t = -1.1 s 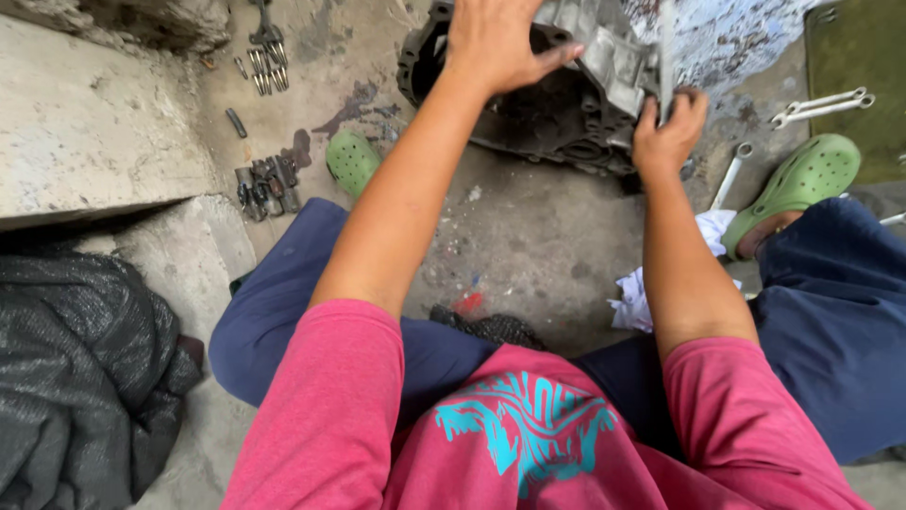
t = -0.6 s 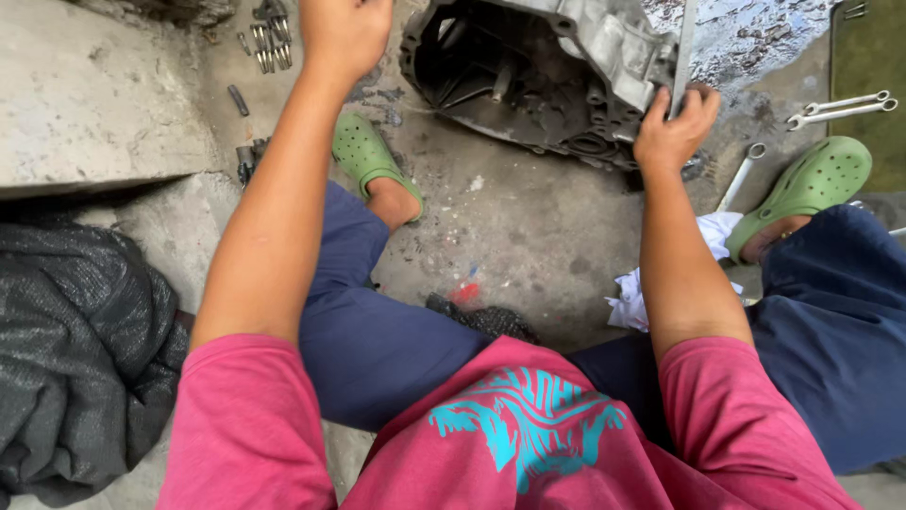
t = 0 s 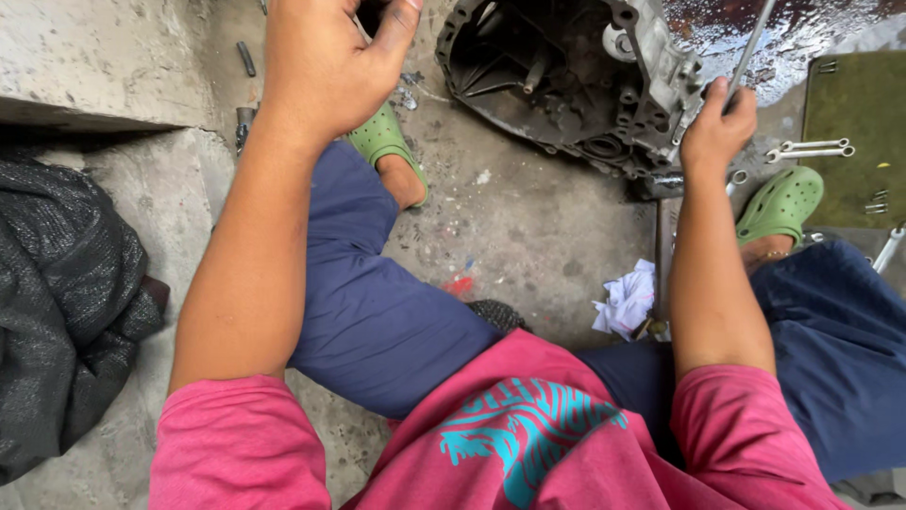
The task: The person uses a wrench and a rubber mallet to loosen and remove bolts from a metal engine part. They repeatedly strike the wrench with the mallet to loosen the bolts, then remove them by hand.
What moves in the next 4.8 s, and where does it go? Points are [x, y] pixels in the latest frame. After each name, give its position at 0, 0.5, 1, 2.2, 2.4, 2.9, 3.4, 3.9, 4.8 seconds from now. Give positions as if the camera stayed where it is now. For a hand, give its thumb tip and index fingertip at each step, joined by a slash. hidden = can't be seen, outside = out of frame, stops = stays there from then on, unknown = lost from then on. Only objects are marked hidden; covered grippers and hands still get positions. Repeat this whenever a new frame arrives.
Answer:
grey metal gearbox housing: [569, 78] [574, 47] [628, 44] [610, 65] [590, 75] [593, 81] [590, 85] [585, 95] [594, 73]
large silver ring wrench: [750, 50] outside outside [602, 72] [630, 82] [624, 145] [626, 156] [618, 157] [629, 132]
left hand: [405, 10]/[396, 9] [423, 52]/[395, 53] [571, 38]/outside [537, 77]/[491, 21] [527, 92]/[489, 40] [530, 82]/[494, 40] [539, 97]/[504, 47] [528, 107]/[491, 58] [530, 97]/[492, 56]
right hand: [723, 69]/[718, 90] outside outside [588, 126]/[576, 132] [639, 121]/[637, 143] [643, 160]/[661, 170] [640, 169]/[668, 174] [634, 167]/[665, 173] [638, 137]/[681, 139]

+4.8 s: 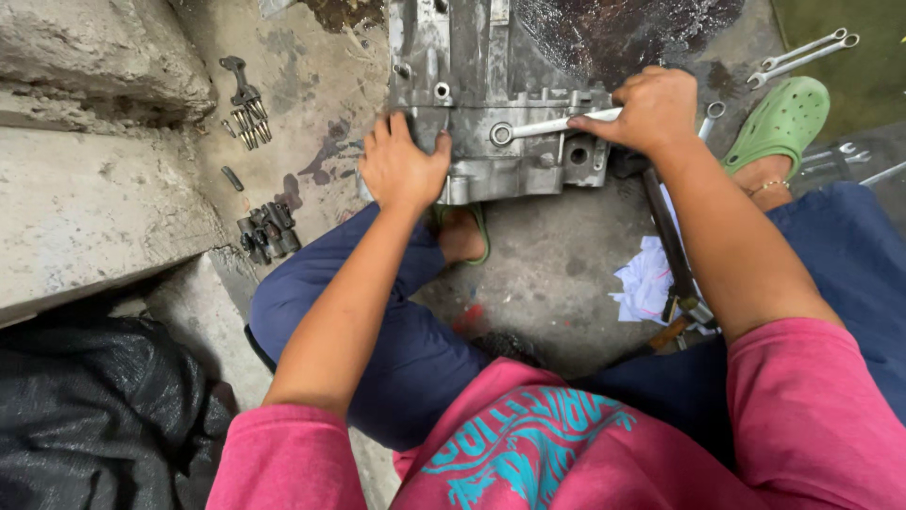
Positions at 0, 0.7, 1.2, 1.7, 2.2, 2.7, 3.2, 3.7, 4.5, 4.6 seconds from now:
grey metal gearbox housing: [481, 102] [461, 109] [461, 109] [461, 109] [461, 109] [461, 109] [461, 109] [480, 110] stops
large silver ring wrench: [566, 123] [565, 134] [563, 111] [554, 106] [574, 125] [574, 131] [575, 122] [561, 114] stops
left hand: [445, 139]/[399, 117] [606, 155]/[590, 114] [620, 108]/[586, 94] [616, 89]/[574, 75] [613, 127]/[593, 108] [607, 135]/[596, 109] [559, 163]/[560, 117] [492, 180]/[488, 154] [517, 191]/[489, 137] [522, 186]/[506, 126]
right hand: [575, 126]/[623, 110] [608, 90]/[631, 107] [597, 50]/[615, 58] [578, 45]/[596, 41] [600, 72]/[626, 86] [610, 84]/[631, 103] [599, 76]/[623, 92] [603, 51]/[618, 52] [599, 47]/[617, 54] [601, 56]/[617, 65]

